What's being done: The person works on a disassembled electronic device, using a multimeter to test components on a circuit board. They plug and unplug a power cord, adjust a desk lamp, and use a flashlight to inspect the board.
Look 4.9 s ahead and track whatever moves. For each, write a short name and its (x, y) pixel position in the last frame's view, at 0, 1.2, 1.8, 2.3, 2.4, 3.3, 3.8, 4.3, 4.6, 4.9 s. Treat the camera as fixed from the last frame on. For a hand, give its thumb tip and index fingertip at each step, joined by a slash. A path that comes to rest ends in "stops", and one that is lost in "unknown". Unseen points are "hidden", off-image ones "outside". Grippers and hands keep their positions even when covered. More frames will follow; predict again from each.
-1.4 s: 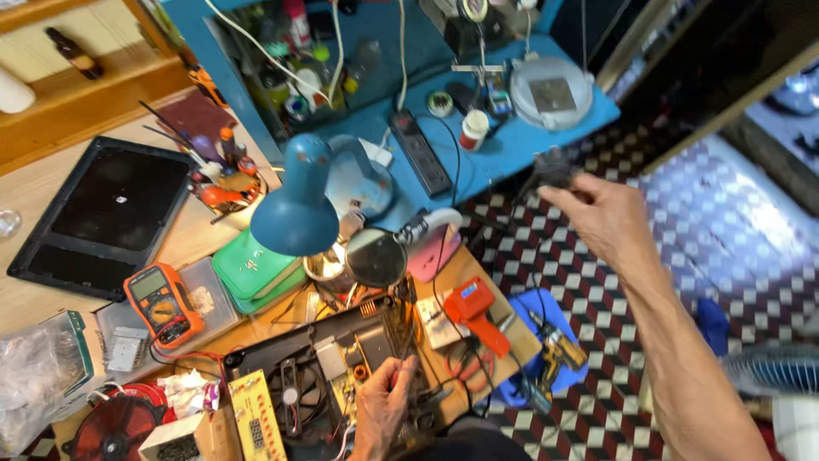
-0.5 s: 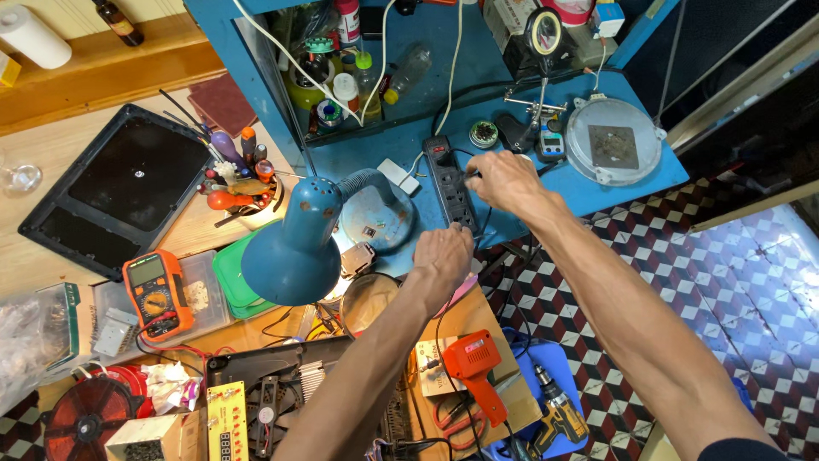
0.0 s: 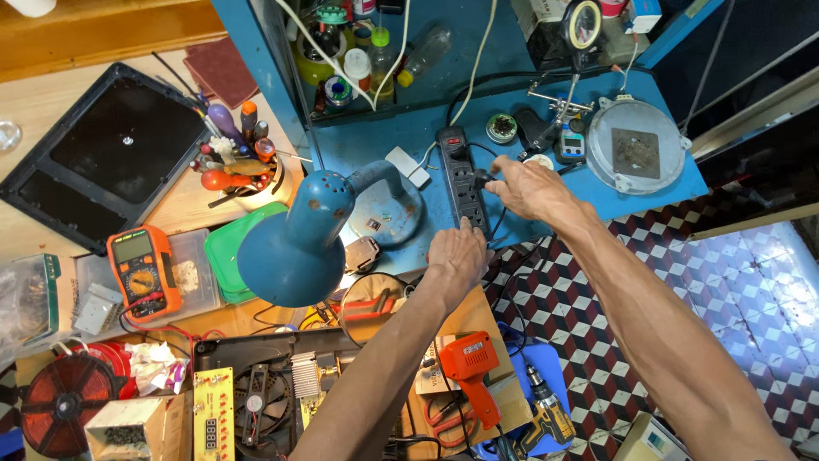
black power plug with cord: (484, 178) (473, 194) (469, 195) (465, 197) (463, 200) hidden hidden hidden hidden hidden
left hand: (491, 256)/(471, 237) (477, 253)/(476, 242) (474, 254)/(474, 244) (470, 258)/(470, 246) (469, 263)/(469, 255) outside outside outside outside outside
right hand: (488, 186)/(496, 170) (476, 189)/(489, 180) (472, 186)/(484, 178) (466, 191)/(476, 185) (463, 195)/(480, 192) unknown

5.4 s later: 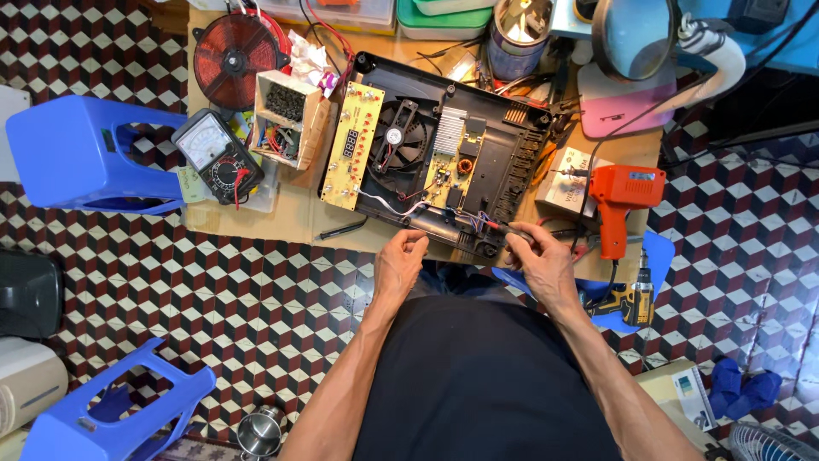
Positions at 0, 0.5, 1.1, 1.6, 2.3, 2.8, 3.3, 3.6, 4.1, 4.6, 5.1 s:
red and black screwdriver: (496, 227) (482, 210) (481, 207) (487, 211) (489, 209) (486, 210) (489, 209) (501, 193) (483, 232) (380, 195) (329, 206)
left hand: (424, 242)/(423, 239) (410, 234)/(410, 234) (412, 204)/(410, 202) (429, 180)/(424, 180) (426, 177)/(425, 180) (424, 179)/(423, 181) (418, 178)/(419, 179) (414, 223)/(415, 222) (380, 245)/(385, 246) (277, 214)/(282, 218) (286, 242)/(283, 212)
right hand: (510, 239)/(509, 228) (493, 219)/(493, 210) (493, 215)/(495, 210) (498, 220)/(503, 215) (499, 218)/(502, 214) (498, 219)/(502, 215) (501, 215)/(505, 211) (518, 202)/(512, 204) (504, 262)/(507, 240) (402, 222)/(407, 207) (339, 234)/(341, 223)

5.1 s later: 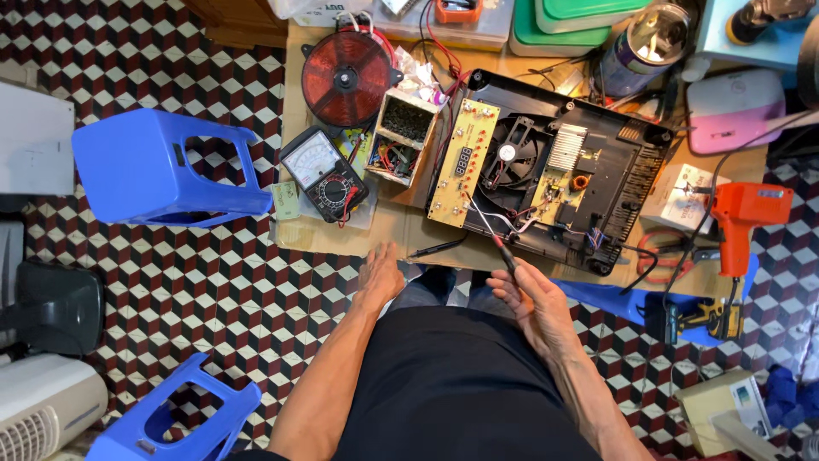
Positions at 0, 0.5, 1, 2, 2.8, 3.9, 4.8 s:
red and black screwdriver: (499, 243) (481, 263) (476, 252) (496, 125) (518, 147) (514, 154) (523, 142)
left hand: (397, 274)/(392, 243) (394, 278)/(390, 246) (394, 279)/(388, 249) outside outside outside outside
right hand: (521, 273)/(507, 260) (489, 294)/(484, 285) (490, 288)/(484, 276) (504, 166)/(492, 158) (509, 169)/(501, 168) (504, 177)/(501, 173) (517, 172)/(513, 167)

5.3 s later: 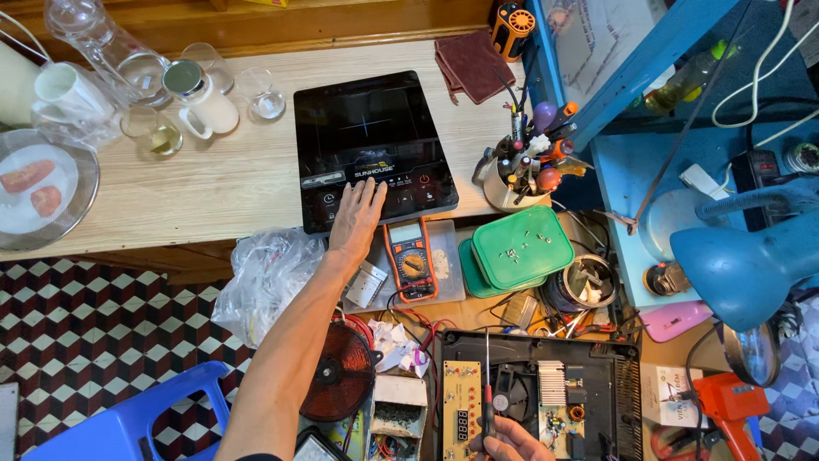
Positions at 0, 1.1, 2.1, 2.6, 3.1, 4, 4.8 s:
red and black screwdriver: (488, 394) (490, 409) (525, 408) outside outside outside outside
black induction cooktop cover: (372, 149) (320, 281) stops
left hand: (364, 220)/(381, 183) (360, 214)/(373, 173) outside outside outside outside outside
right hand: (493, 435)/(487, 419) (492, 449)/(487, 436) (532, 442)/(523, 423) outside outside outside outside

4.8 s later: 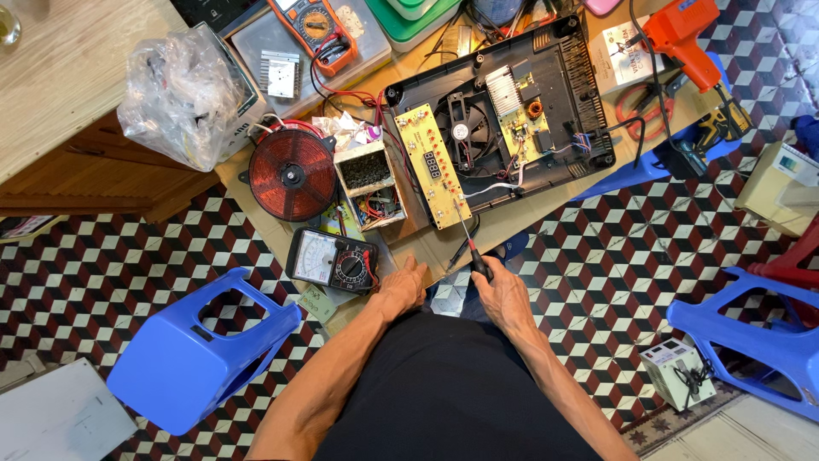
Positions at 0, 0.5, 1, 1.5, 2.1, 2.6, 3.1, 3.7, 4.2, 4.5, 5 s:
red and black screwdriver: (472, 247) (465, 255) (464, 255) (540, 213) (726, 171) (713, 184) (638, 187) (784, 95) outside outside outside
left hand: (418, 296)/(422, 269) (420, 294)/(424, 264) (418, 287)/(421, 266) (489, 267)/(488, 257) (746, 184)/(739, 186) (721, 195)/(704, 186) (645, 202)/(630, 196) (802, 116)/(779, 105) outside outside outside
right hand: (476, 275)/(478, 269) (470, 282)/(473, 272) (471, 280)/(474, 269) (535, 244)/(533, 231) (733, 209)/(729, 183) (722, 220)/(703, 207) (685, 187)/(668, 182) (717, 72)/(691, 82) (730, 61)/(706, 68) (767, 42)/(743, 46) outside

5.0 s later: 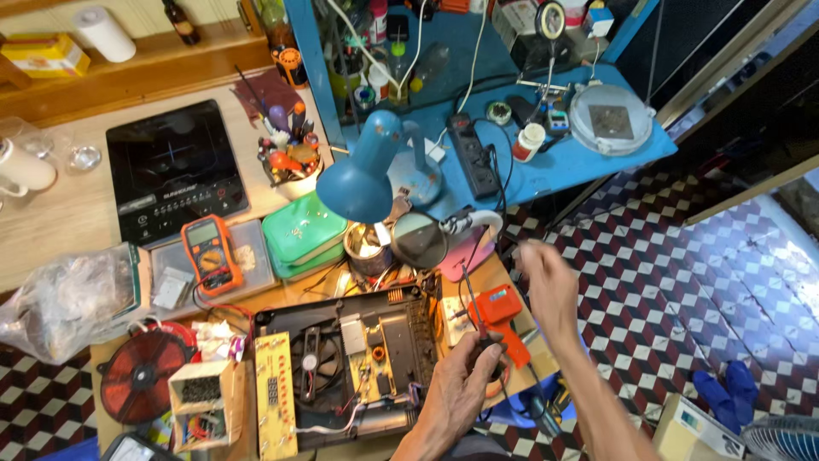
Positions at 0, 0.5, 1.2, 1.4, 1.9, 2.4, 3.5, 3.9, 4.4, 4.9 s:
black power plug with cord: (511, 248) (499, 114) (474, 143) (472, 144) (469, 146) (472, 145) hidden hidden (510, 293) (452, 307)
red and black screwdriver: (482, 333) (443, 153) (440, 165) (440, 164) (442, 164) (439, 164) (413, 313) (397, 405) (400, 446) (447, 390)
left hand: (498, 346)/(501, 339) (453, 148)/(443, 155) (460, 167)/(447, 175) (462, 167)/(450, 177) (462, 167)/(447, 178) (461, 169)/(446, 182) (502, 193)/(509, 200) (395, 380)/(410, 379) (407, 448)/(412, 439) (454, 399)/(452, 391)
right hand: (529, 252)/(522, 247) (495, 114)/(493, 107) (470, 149)/(472, 137) (468, 146)/(470, 138) (466, 144)/(470, 139) (469, 138)/(471, 127) (736, 326)/(736, 310) (719, 359)/(716, 345) (517, 298)/(509, 283) (468, 309)/(461, 295)

